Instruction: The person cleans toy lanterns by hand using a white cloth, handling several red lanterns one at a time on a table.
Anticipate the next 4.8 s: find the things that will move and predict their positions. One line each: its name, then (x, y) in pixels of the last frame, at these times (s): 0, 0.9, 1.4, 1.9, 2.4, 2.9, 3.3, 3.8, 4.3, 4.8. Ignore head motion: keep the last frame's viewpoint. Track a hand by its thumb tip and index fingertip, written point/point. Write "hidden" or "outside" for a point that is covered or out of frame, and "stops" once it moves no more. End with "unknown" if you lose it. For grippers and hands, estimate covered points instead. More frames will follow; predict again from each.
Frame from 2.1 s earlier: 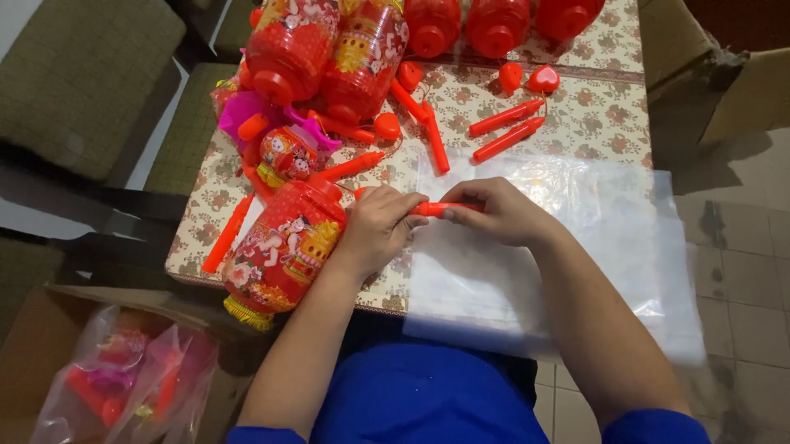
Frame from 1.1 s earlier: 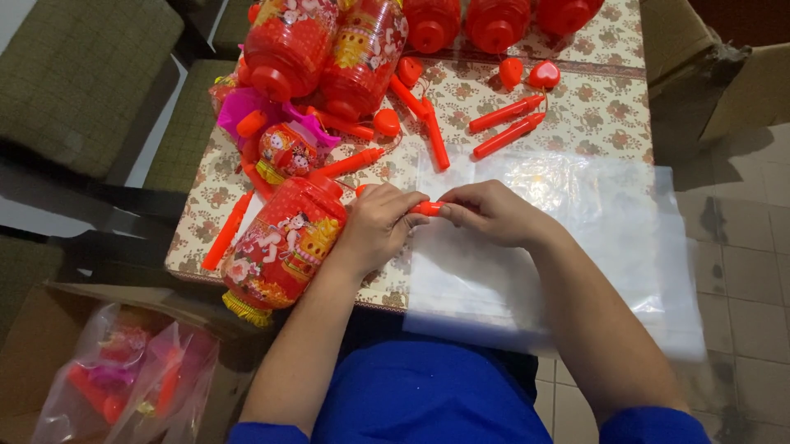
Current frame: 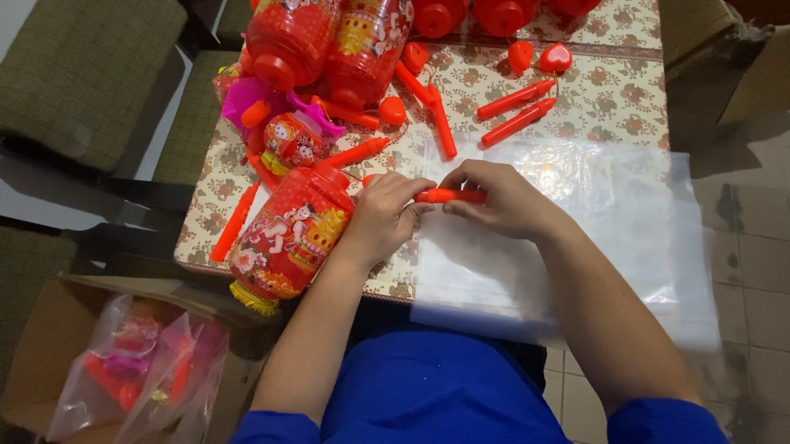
red lantern handle tube: (457, 196) (456, 195) (468, 186) (438, 182) (410, 189) (403, 183) (405, 186) (402, 191) stops
blue and white battery: hidden hidden hidden hidden hidden (455, 194) (467, 157) (452, 184) (454, 183) (456, 198)
dark blue battery: hidden hidden hidden hidden hidden hidden (491, 158) (471, 183) (473, 182) (481, 180)
left hand: (434, 206)/(432, 186) (433, 206)/(431, 187) (426, 203)/(429, 183) (429, 199)/(426, 168) (408, 192)/(397, 176) (393, 187)/(386, 169) (400, 184)/(390, 171) (399, 184)/(397, 172) stops
right hand: (446, 204)/(444, 186) (445, 205)/(443, 187) (448, 198)/(453, 181) (448, 177)/(450, 169) (435, 212)/(424, 202) (440, 205)/(436, 206) (458, 171)/(462, 154) (449, 199)/(448, 183) (451, 203)/(447, 183) (459, 206)/(451, 167)

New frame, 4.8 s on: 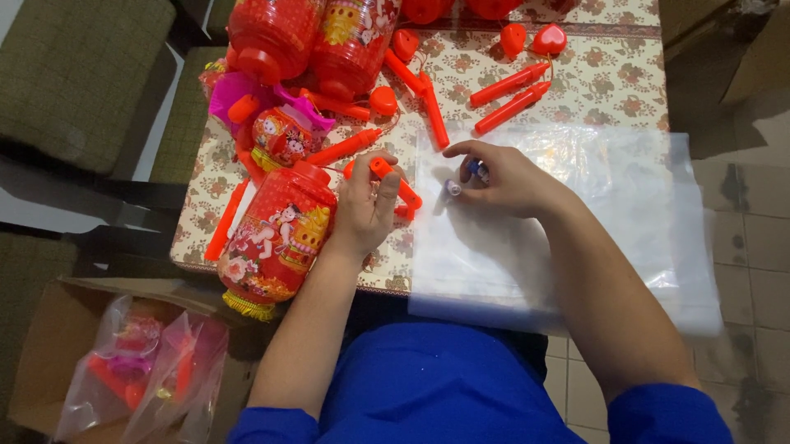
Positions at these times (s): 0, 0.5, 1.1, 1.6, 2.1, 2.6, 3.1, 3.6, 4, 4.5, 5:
red lantern handle tube: (396, 184) (394, 182) (394, 183) (382, 188) (372, 191) (369, 190) (368, 190) (368, 188) (387, 186) (424, 167) (503, 150)
blue and white battery: (452, 189) (431, 196) (432, 193) (427, 174) (382, 146) (413, 163) stops
dark blue battery: (476, 169) (460, 175) (449, 183) (422, 163) (395, 144) (397, 138) (384, 146) (383, 142) hidden hidden hidden
left hand: (390, 176)/(393, 164) (387, 175)/(390, 164) (386, 175)/(389, 161) (373, 177)/(383, 163) (356, 175)/(376, 161) (353, 173)/(374, 162) (351, 175)/(372, 161) (353, 173)/(373, 159) (390, 182)/(383, 168) (424, 192)/(394, 152) (410, 220)/(420, 200)
right hand: (455, 196)/(447, 157) (450, 186)/(443, 171) (444, 195)/(429, 181) (426, 188)/(426, 171) (379, 159)/(382, 143) (381, 150)/(383, 138) (378, 161)/(377, 147) (379, 158)/(381, 141) (422, 141)/(407, 121) (448, 185)/(440, 160) (501, 119)/(482, 134)

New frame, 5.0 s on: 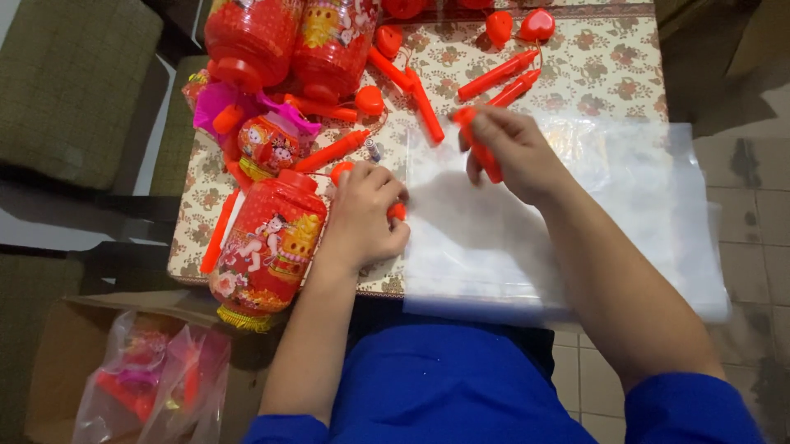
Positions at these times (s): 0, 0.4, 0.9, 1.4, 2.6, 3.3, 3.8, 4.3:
red lantern handle tube: (481, 147) (449, 183) stops
left hand: (395, 223)/(404, 202) (405, 202)/(416, 174) (414, 196)/(415, 177) stops
right hand: (477, 116)/(459, 131) (440, 192)/(434, 167) (441, 192)/(436, 172) (436, 193)/(437, 171) (441, 187)/(450, 178) (439, 196)/(447, 177) (440, 188)/(444, 176) (436, 197)/(440, 174)

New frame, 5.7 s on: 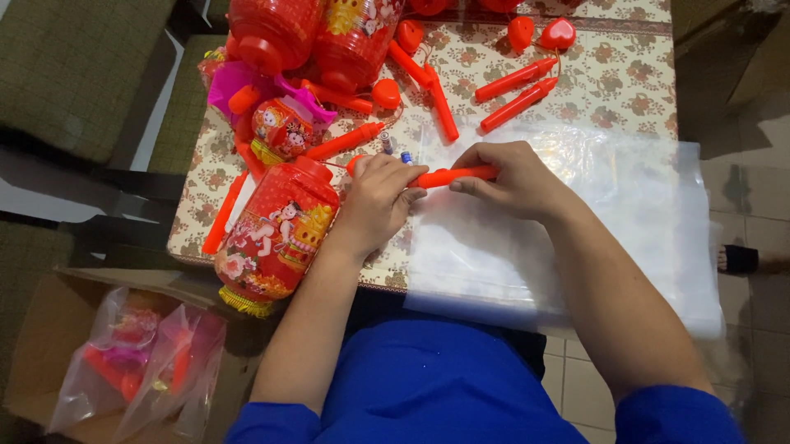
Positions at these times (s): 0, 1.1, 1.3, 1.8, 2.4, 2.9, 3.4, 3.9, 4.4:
large red lantern with yellow tassel: (278, 231) (278, 231) (278, 231) (278, 231) (278, 231) (278, 231) (278, 231) (278, 231) (244, 238)
red lantern handle tube: (462, 175) (464, 176) (461, 174) (462, 177) (469, 151) (455, 184) (465, 184) (460, 177) (399, 144)
left hand: (427, 191)/(427, 170) (425, 188)/(425, 169) (426, 189)/(426, 167) (427, 190)/(427, 169) (393, 169)/(402, 143) (424, 191)/(430, 177) (436, 207)/(440, 187) (431, 197)/(438, 182) (361, 174)/(360, 147)
right hand: (450, 180)/(457, 171) (451, 189)/(455, 165) (452, 179)/(453, 167) (455, 175)/(453, 173) (471, 149)/(465, 143) (451, 185)/(447, 172) (470, 183)/(464, 173) (470, 177)/(458, 163) (465, 149)/(454, 140)

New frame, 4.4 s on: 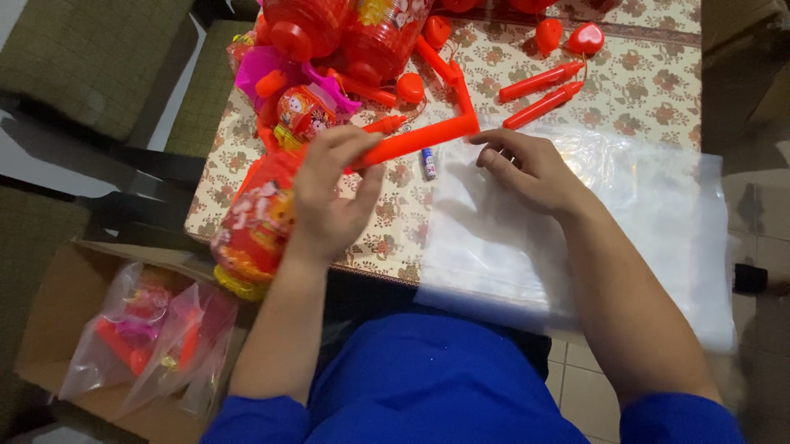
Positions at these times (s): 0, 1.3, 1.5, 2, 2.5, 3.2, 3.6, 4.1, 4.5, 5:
large red lantern with yellow tassel: (259, 222) (218, 212) (215, 213) (210, 251) (210, 253) (294, 207) (402, 194) (333, 191) (345, 194) (345, 194)
red lantern handle tube: (422, 137) (374, 163) (323, 173) (281, 237) (277, 247) (397, 228) (521, 210) (525, 194) (494, 180) (484, 181)
small white cloth: (264, 182) (264, 182) (264, 182) (264, 182) (253, 190) (457, 140) (504, 141) (474, 193) (454, 161) (473, 182)
left hand: (381, 164)/(383, 138) (237, 238)/(152, 167) (229, 233)/(146, 175) (238, 273)/(145, 217) (240, 269)/(148, 218) (302, 261)/(267, 125) (361, 256)/(363, 106) (319, 252)/(315, 149) (464, 221)/(483, 197) (462, 194)/(470, 170)
right hand: (485, 147)/(473, 138) (404, 181)/(394, 156) (350, 192)/(341, 168) (310, 213)/(301, 207) (308, 201)/(306, 191) (508, 126)/(489, 123) (511, 131)/(435, 166) (490, 204)/(465, 177) (477, 191)/(456, 171) (481, 190)/(454, 170)

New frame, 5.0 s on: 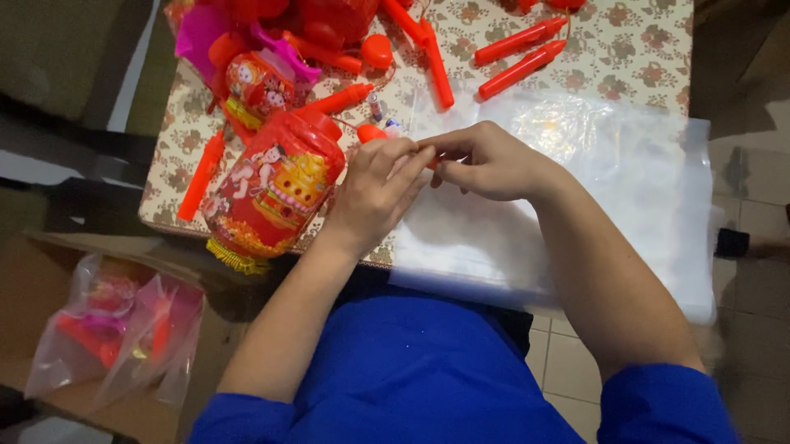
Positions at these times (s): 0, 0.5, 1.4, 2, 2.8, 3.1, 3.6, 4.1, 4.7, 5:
red lantern handle tube: (447, 160) (466, 187) (441, 161) (441, 165) (438, 150) (439, 152) (435, 158) (441, 146) (447, 167) (438, 154)
small white cloth: (420, 166) (413, 143) (420, 156) (425, 160) (445, 149) (449, 150) (445, 158) (464, 153) (428, 162) (443, 152)
left hand: (425, 174)/(431, 148) (422, 177)/(422, 166) (401, 163)/(403, 159) (412, 171)/(405, 163) (403, 163)/(396, 145) (405, 165)/(398, 150) (409, 170)/(401, 151) (400, 162)/(395, 146) (408, 171)/(413, 168) (397, 162)/(400, 160)
right hand: (444, 170)/(416, 149) (437, 149)/(418, 135) (428, 167)/(422, 152) (430, 165)/(425, 152) (448, 153)/(438, 135) (449, 151)/(441, 137) (436, 155)/(433, 141) (456, 137)/(451, 128) (431, 167)/(426, 154) (443, 155)/(440, 143)

